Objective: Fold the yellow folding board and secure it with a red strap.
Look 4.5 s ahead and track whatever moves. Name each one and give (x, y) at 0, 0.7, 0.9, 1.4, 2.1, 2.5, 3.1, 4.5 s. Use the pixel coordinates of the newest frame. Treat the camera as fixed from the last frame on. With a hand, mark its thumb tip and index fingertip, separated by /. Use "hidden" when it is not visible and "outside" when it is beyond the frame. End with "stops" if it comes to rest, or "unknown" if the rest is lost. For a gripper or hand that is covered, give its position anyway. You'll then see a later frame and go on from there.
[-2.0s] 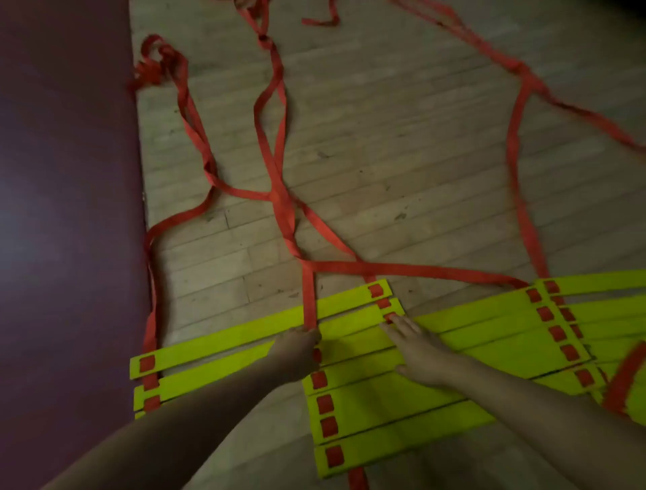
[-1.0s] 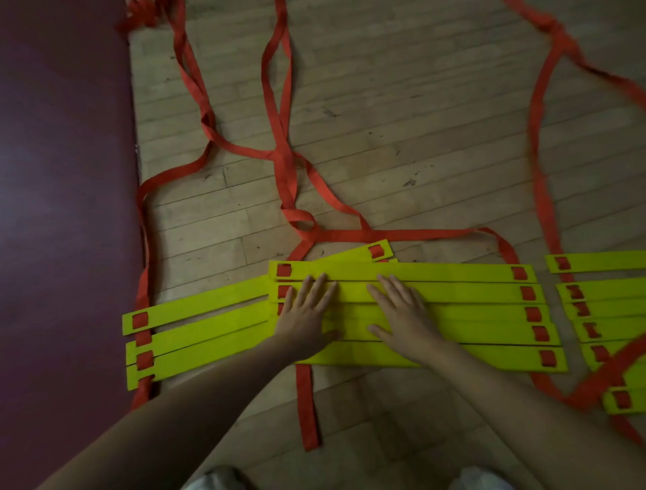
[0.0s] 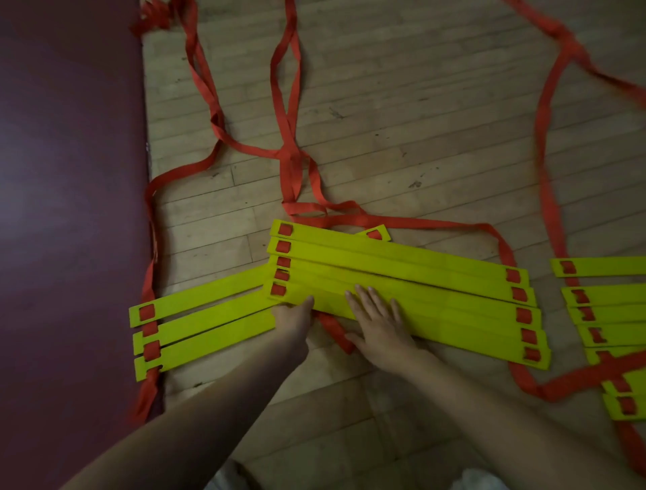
yellow slatted folding board: (406, 295) (399, 289) (396, 293) (393, 299) (381, 297) (372, 308) (366, 310) (357, 310)
left hand: (313, 297)/(304, 294) (297, 278)/(293, 278) (301, 273)/(299, 277) (304, 284)/(300, 275) (279, 263)/(296, 262) (305, 272)/(317, 274) (306, 282)/(309, 279) (303, 265)/(324, 266)
right hand: (346, 328)/(348, 287) (352, 313)/(358, 298) (344, 313)/(355, 301) (352, 309)/(357, 295) (351, 300)/(352, 291) (338, 322)/(332, 316) (354, 301)/(364, 293) (357, 304)/(361, 299)

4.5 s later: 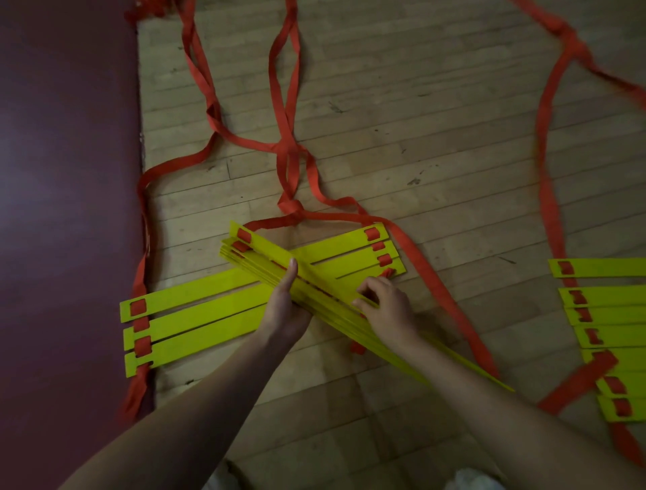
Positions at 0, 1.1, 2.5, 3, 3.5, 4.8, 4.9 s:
yellow slatted folding board: (353, 308) (310, 284) (334, 335) (345, 333) (342, 336) (316, 279) (303, 262)
long red strap: (289, 180) (403, 250) (365, 196) (357, 185) (356, 185) (364, 160) (380, 142)
left hand: (298, 261)/(320, 263) (277, 232)/(288, 244) (329, 265)/(352, 293) (348, 252)/(377, 291) (357, 243)/(377, 256) (349, 162)/(359, 203) (361, 136)/(369, 180)
right hand: (353, 301)/(357, 297) (376, 287)/(398, 275) (361, 203)/(355, 204) (347, 191)/(341, 191) (350, 191)/(339, 183) (369, 157)/(369, 165) (385, 136)/(381, 149)

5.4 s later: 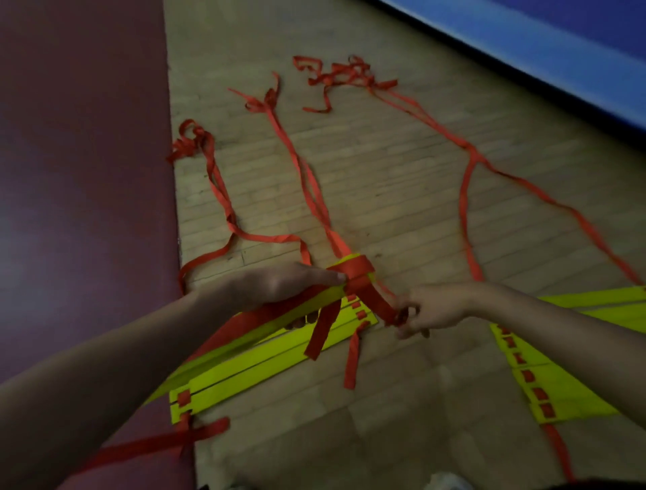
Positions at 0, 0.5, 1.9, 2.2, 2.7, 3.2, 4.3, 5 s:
yellow slatted folding board: (262, 325) (261, 355) (261, 345) (254, 351) (245, 343) (245, 337) (221, 393) (226, 361)
long red strap: (382, 303) (398, 270) (388, 269) (384, 271) (371, 267) (357, 279) (364, 259) (358, 277)
left hand: (349, 275)/(333, 308) (389, 264)/(369, 308) (378, 266)/(360, 283) (376, 270)/(378, 262) (366, 243)/(363, 270) (359, 238)/(352, 255) (386, 319)/(374, 328) (332, 252)/(327, 286)
right hand: (395, 333)/(392, 325) (371, 301)/(385, 267) (389, 263)/(366, 251) (368, 269)/(350, 272) (371, 260)/(352, 262) (351, 292)/(342, 287) (367, 258)/(368, 235) (346, 295)/(352, 281)

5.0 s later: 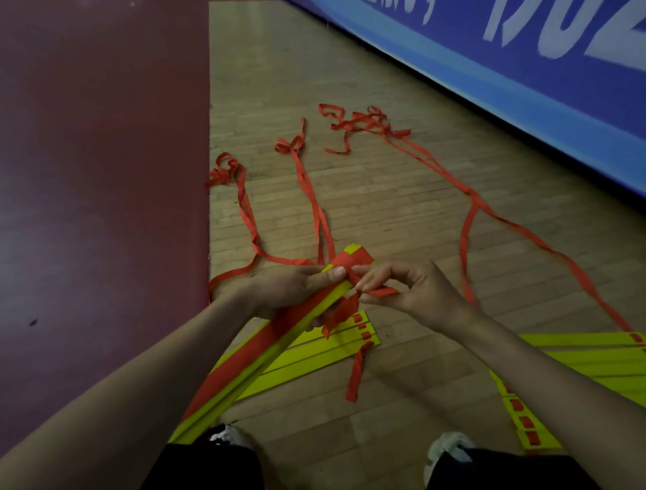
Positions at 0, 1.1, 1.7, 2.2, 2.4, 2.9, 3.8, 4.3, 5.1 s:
yellow slatted folding board: (271, 341) (274, 325) (278, 325) (272, 327) (261, 326) (258, 321) (362, 246) (264, 329) (260, 316)
long red strap: (368, 288) (358, 287) (375, 271) (370, 273) (370, 272) (372, 279) (349, 280) (361, 272) (370, 278)
left hand: (350, 271)/(345, 296) (350, 263)/(346, 262) (358, 274)/(331, 253) (351, 272)/(328, 258) (340, 269)/(323, 260) (336, 261)/(319, 253) (324, 264)/(329, 249) (344, 294)/(336, 250) (318, 266)/(326, 271)
right hand: (359, 301)/(364, 289) (350, 314)/(346, 276) (352, 287)/(351, 269) (351, 286)/(350, 272) (357, 281)/(359, 281) (357, 285)/(355, 287) (347, 237)/(361, 276) (351, 245)/(369, 267) (364, 281)/(371, 273)

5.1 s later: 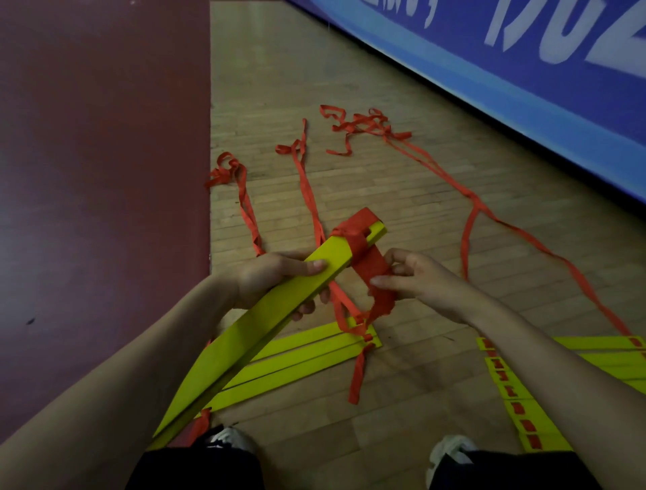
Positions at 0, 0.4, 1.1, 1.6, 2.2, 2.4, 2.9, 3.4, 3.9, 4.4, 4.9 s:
yellow slatted folding board: (268, 318) (265, 315) (270, 306) (344, 257) (287, 319) (286, 315) (280, 308) (272, 306) (274, 300) (274, 294) (267, 302)
left hand: (327, 268)/(334, 273) (328, 267)/(329, 273) (329, 267)/(322, 268) (340, 270)/(334, 251) (345, 248)/(337, 266) (340, 260)/(350, 299) (340, 260)/(338, 295) (335, 251)/(331, 282) (333, 255)/(328, 284) (330, 251)/(326, 272) (327, 256)/(317, 268)
right hand: (372, 283)/(379, 275) (361, 288)/(358, 279) (346, 280)/(351, 283) (352, 246)/(356, 283) (370, 237)/(365, 265) (371, 235)/(380, 271) (372, 293)/(370, 284) (364, 286)/(355, 281) (364, 299)/(367, 294) (355, 284)/(352, 281) (355, 278)/(360, 294)

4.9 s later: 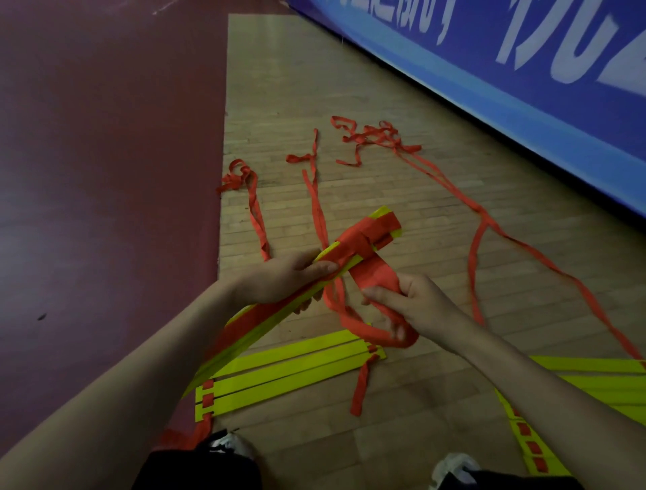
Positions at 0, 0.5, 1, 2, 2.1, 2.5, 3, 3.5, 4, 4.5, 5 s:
yellow slatted folding board: (278, 308) (297, 309) (295, 323) (284, 316) (284, 316) (279, 311) (294, 317) (376, 280) (303, 314) (297, 308) (292, 309)
long red strap: (382, 288) (395, 321) (400, 326) (390, 296) (388, 300) (401, 284) (386, 303) (401, 324) (407, 305) (400, 299) (401, 295)
left hand: (337, 266)/(327, 277) (347, 296)/(350, 273) (350, 298)/(368, 293) (339, 287)/(345, 292) (340, 288)/(345, 291) (331, 283)/(338, 286) (347, 288)/(339, 286) (373, 302)/(358, 280) (349, 269)/(344, 313) (345, 265)/(337, 306) (344, 261)/(340, 288)
right hand: (365, 288)/(369, 305) (376, 256)/(378, 295) (383, 253)/(376, 277) (367, 302)/(371, 304) (364, 302)/(367, 306) (385, 283)/(387, 292) (363, 278)/(375, 301) (382, 259)/(390, 283) (384, 255)/(379, 271) (378, 300)/(370, 300) (385, 267)/(370, 294)

